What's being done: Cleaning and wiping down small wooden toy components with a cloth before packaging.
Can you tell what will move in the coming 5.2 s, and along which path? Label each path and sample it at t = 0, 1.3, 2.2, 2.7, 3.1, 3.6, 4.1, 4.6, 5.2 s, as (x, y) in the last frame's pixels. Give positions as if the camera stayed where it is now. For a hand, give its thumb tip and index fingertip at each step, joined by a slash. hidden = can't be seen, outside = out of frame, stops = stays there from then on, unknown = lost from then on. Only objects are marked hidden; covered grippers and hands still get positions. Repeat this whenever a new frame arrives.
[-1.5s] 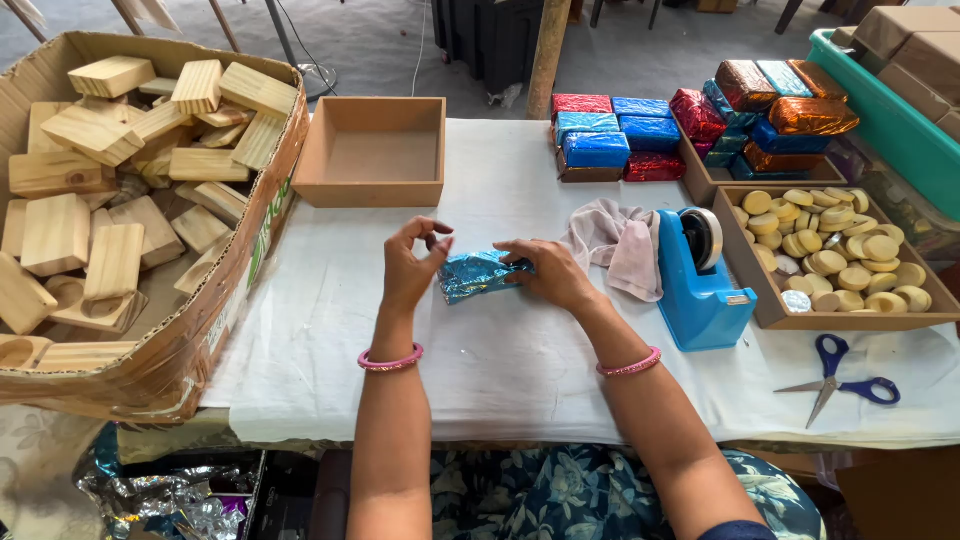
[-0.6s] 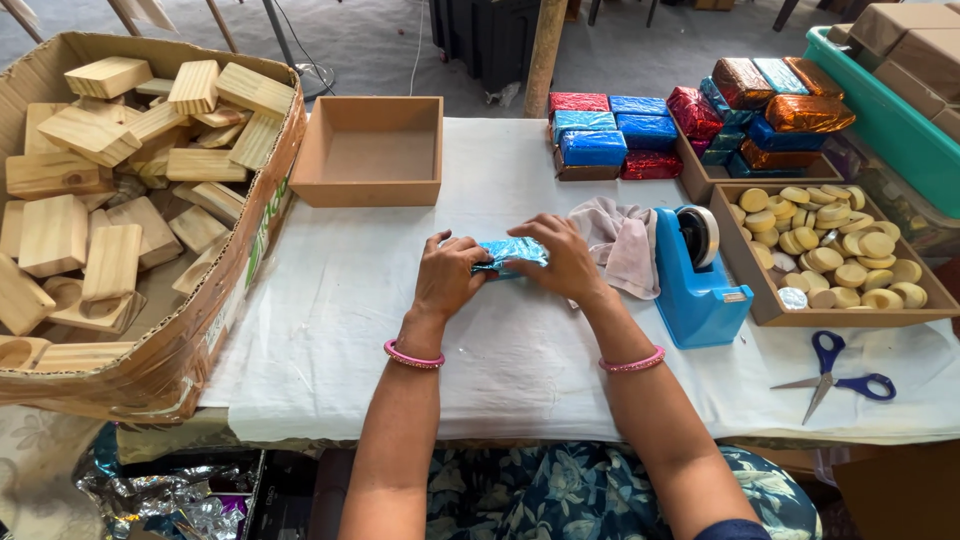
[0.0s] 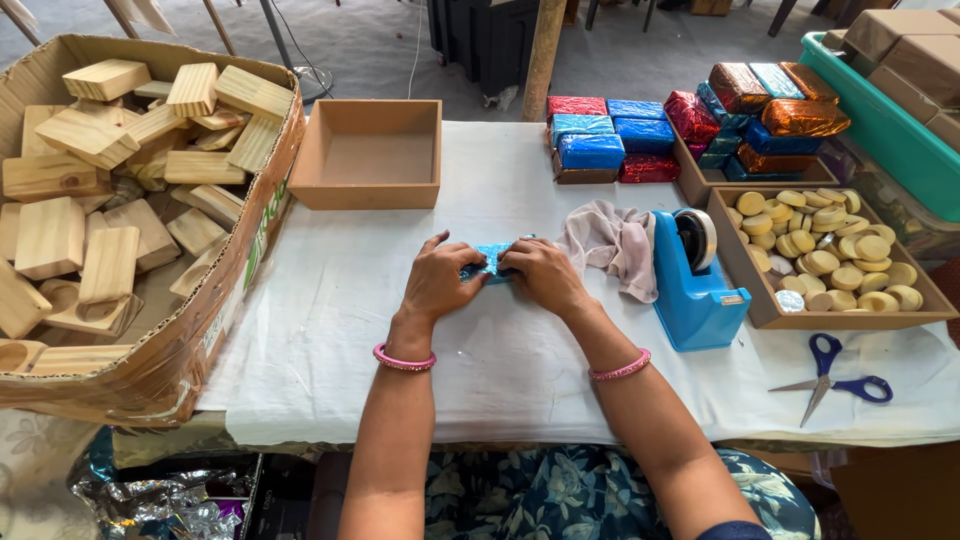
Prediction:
wooden block in shiny blue foil: (492, 262) (503, 261) (475, 268) (488, 267) (501, 285) (499, 288) (494, 288) (492, 280) (506, 273)
left hand: (487, 274)/(482, 264) (489, 278)/(485, 262) (417, 235)/(398, 218) (491, 278)/(489, 255) (492, 273)/(486, 269) (498, 268)/(487, 270) (487, 273)/(490, 270) (497, 276)/(489, 259) (493, 274)/(487, 262)
right hand: (513, 274)/(501, 265) (526, 239)/(535, 217) (502, 277)/(487, 263) (501, 275)/(490, 264) (507, 275)/(501, 265) (508, 276)/(506, 267) (510, 272)/(504, 264) (502, 278)/(498, 265) (604, 247)/(606, 228)

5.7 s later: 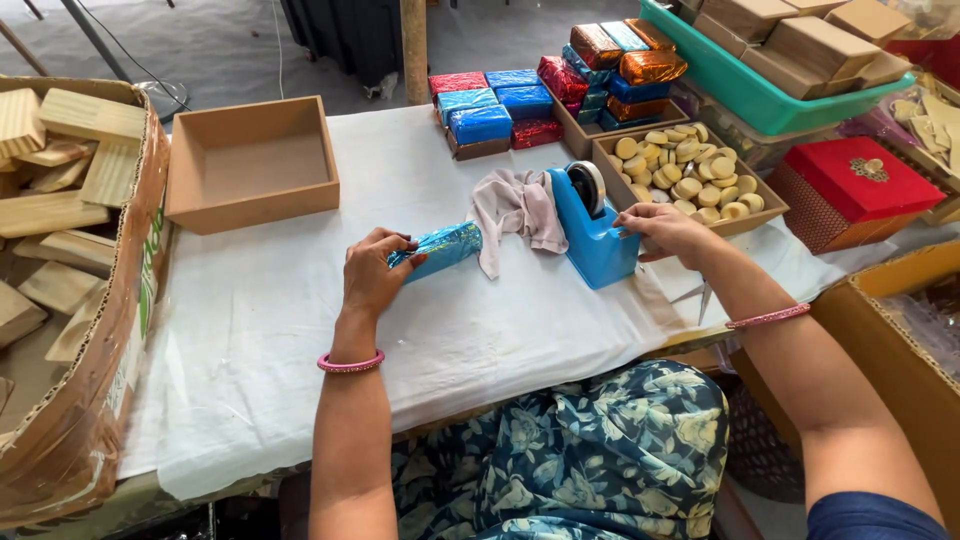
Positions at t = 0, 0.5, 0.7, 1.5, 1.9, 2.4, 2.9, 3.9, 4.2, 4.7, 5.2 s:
wooden block in shiny blue foil: (437, 251) (436, 252) (436, 250) (434, 251) (421, 257) (428, 248) (421, 236) stops
left hand: (422, 256)/(414, 247) (422, 258)/(413, 249) (421, 256)/(413, 246) (427, 264)/(416, 253) (424, 261)/(415, 251) (424, 256)/(411, 246) (415, 245)/(403, 237) (421, 249)/(411, 238) (420, 249)/(409, 238) (415, 239)/(402, 221) (406, 234)/(408, 227)
right hand: (624, 218)/(618, 228) (637, 237)/(631, 240) (641, 239)/(635, 242) (459, 261)/(448, 242) (433, 238)/(439, 210) (446, 246)/(431, 224) (439, 199)/(430, 182) (443, 225)/(440, 211) (450, 196)/(435, 182) (434, 200)/(420, 185) (431, 197)/(425, 180)

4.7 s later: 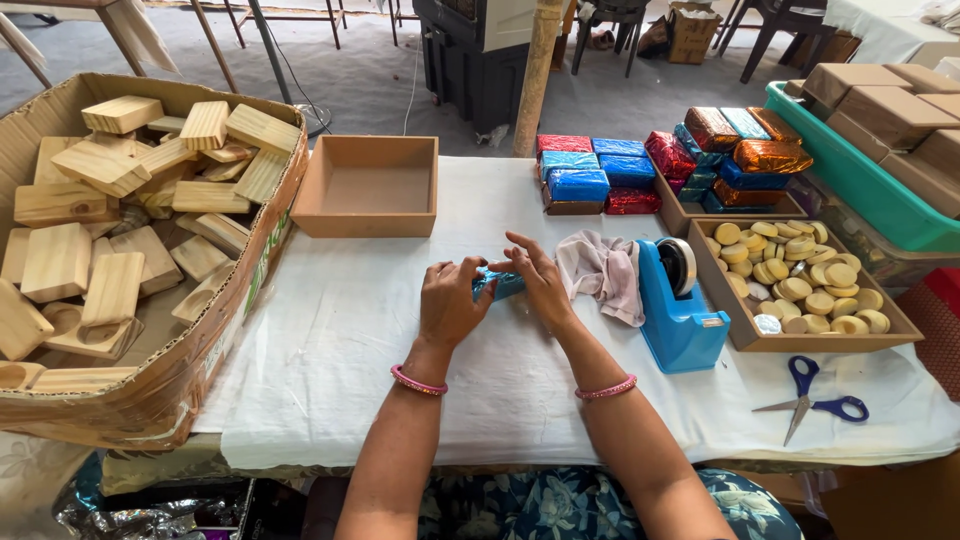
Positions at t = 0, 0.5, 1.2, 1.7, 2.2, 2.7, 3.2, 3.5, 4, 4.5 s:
wooden block in shiny blue foil: (499, 283) (502, 283) (487, 288) (486, 286) (487, 287) (484, 292) (482, 289) (482, 290) (479, 292) (503, 285)
left hand: (491, 283)/(482, 264) (484, 276)/(487, 270) (464, 262)/(462, 232) (474, 268)/(475, 265) (465, 275)/(471, 264) (465, 265)/(465, 260) (463, 269)/(466, 261) (465, 266)/(466, 260) (464, 266)/(465, 259) (494, 297)/(490, 231)
right hand: (516, 250)/(506, 233) (514, 247)/(512, 229) (502, 306)/(496, 299) (502, 312)/(499, 307) (498, 313)/(494, 308) (481, 285)/(483, 261) (472, 283)/(481, 255) (474, 283)/(474, 261) (477, 276)/(476, 272) (521, 258)/(522, 273)

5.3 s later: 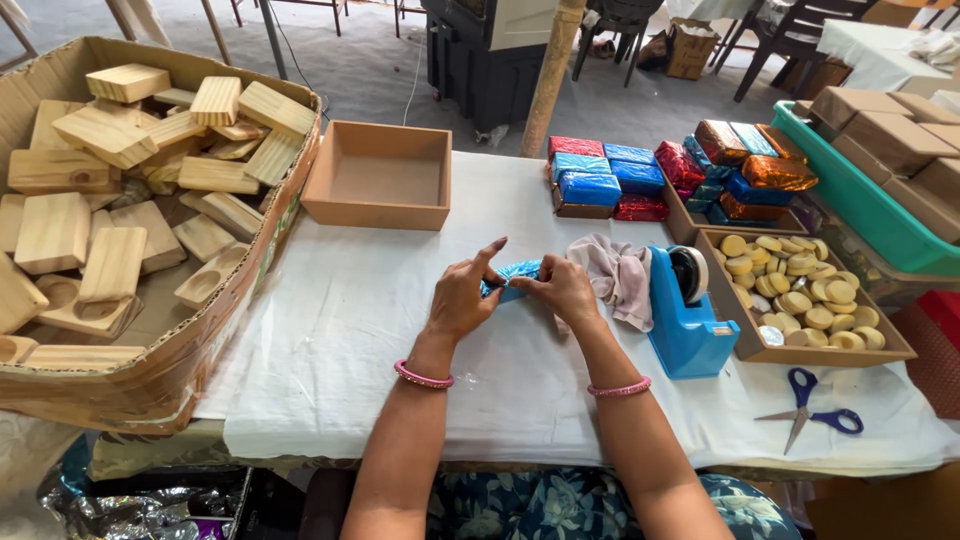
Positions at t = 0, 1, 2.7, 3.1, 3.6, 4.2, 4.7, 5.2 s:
left hand: (500, 291)/(504, 237) (490, 274)/(477, 240) unknown
right hand: (511, 282)/(544, 282) (502, 280)/(520, 260) (498, 278)/(522, 255) (504, 281)/(523, 248) (525, 269)/(531, 239) (503, 297)/(527, 266) (543, 251)/(561, 240) (518, 265)/(526, 252)

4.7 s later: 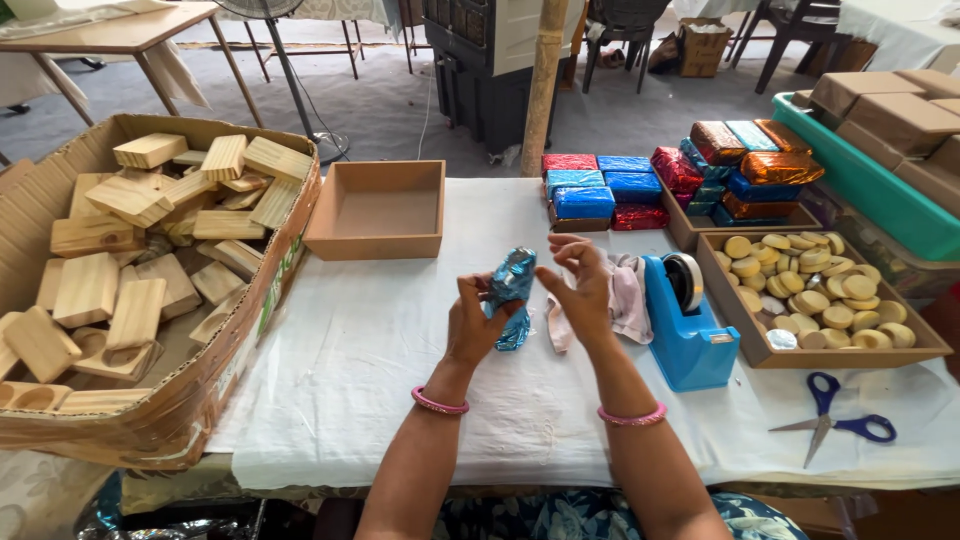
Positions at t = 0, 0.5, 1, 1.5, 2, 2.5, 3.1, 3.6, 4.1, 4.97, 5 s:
wooden block in shiny blue foil: (511, 297) (507, 297) (517, 304) (518, 306) (512, 295) (514, 307) (520, 309) (513, 306) (514, 309) (513, 319) (514, 320)
left hand: (522, 301)/(488, 280) (517, 297)/(489, 275) (524, 309)/(498, 279) (528, 310)/(497, 281) (516, 295)/(484, 277) (517, 297)/(508, 281) (519, 299)/(501, 265) (511, 290)/(503, 263) (504, 288)/(509, 279) (499, 298)/(506, 288) (499, 297)/(505, 288)
right hand: (536, 271)/(554, 259) (515, 285)/(522, 273) (501, 310)/(527, 293) (518, 297)/(531, 289) (515, 289)/(533, 273) (521, 288)/(526, 285) (541, 275)/(524, 271) (529, 278)/(527, 269) (534, 281)/(526, 277) (515, 306)/(510, 289) (514, 310)/(509, 289)

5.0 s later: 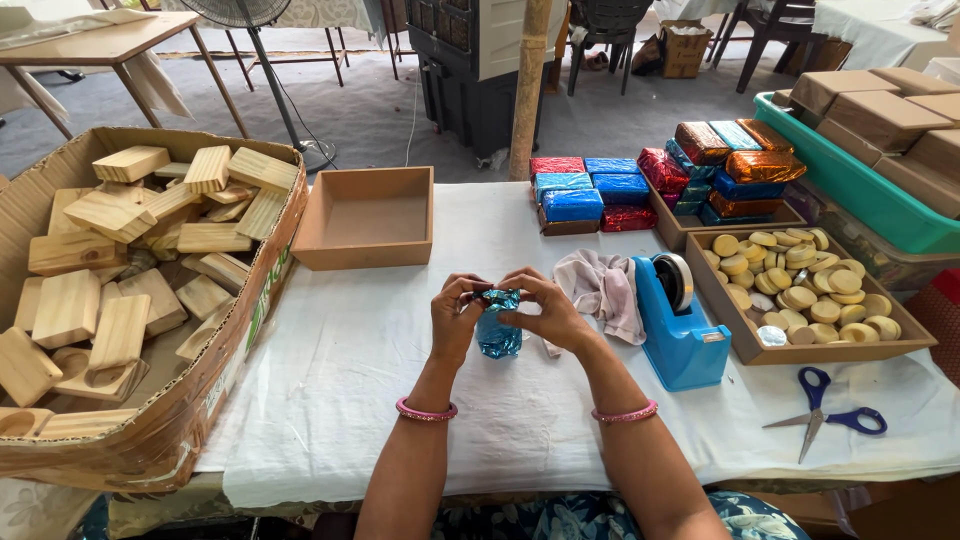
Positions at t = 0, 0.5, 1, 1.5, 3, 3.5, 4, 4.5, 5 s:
left hand: (484, 301)/(490, 291) (490, 302)/(498, 289) (500, 307)/(505, 295) (496, 304)/(506, 292) (498, 303)/(504, 291) (498, 300)/(487, 269) (502, 296)/(507, 280) (512, 291)/(505, 282) (493, 298)/(471, 245)
right hand: (499, 312)/(494, 292) (504, 308)/(500, 296) (568, 290)/(568, 287) (696, 307)/(708, 306) (652, 378)/(647, 377) (519, 279)/(524, 249) (517, 287)/(525, 254) (514, 299)/(532, 265) (532, 293)/(539, 255)

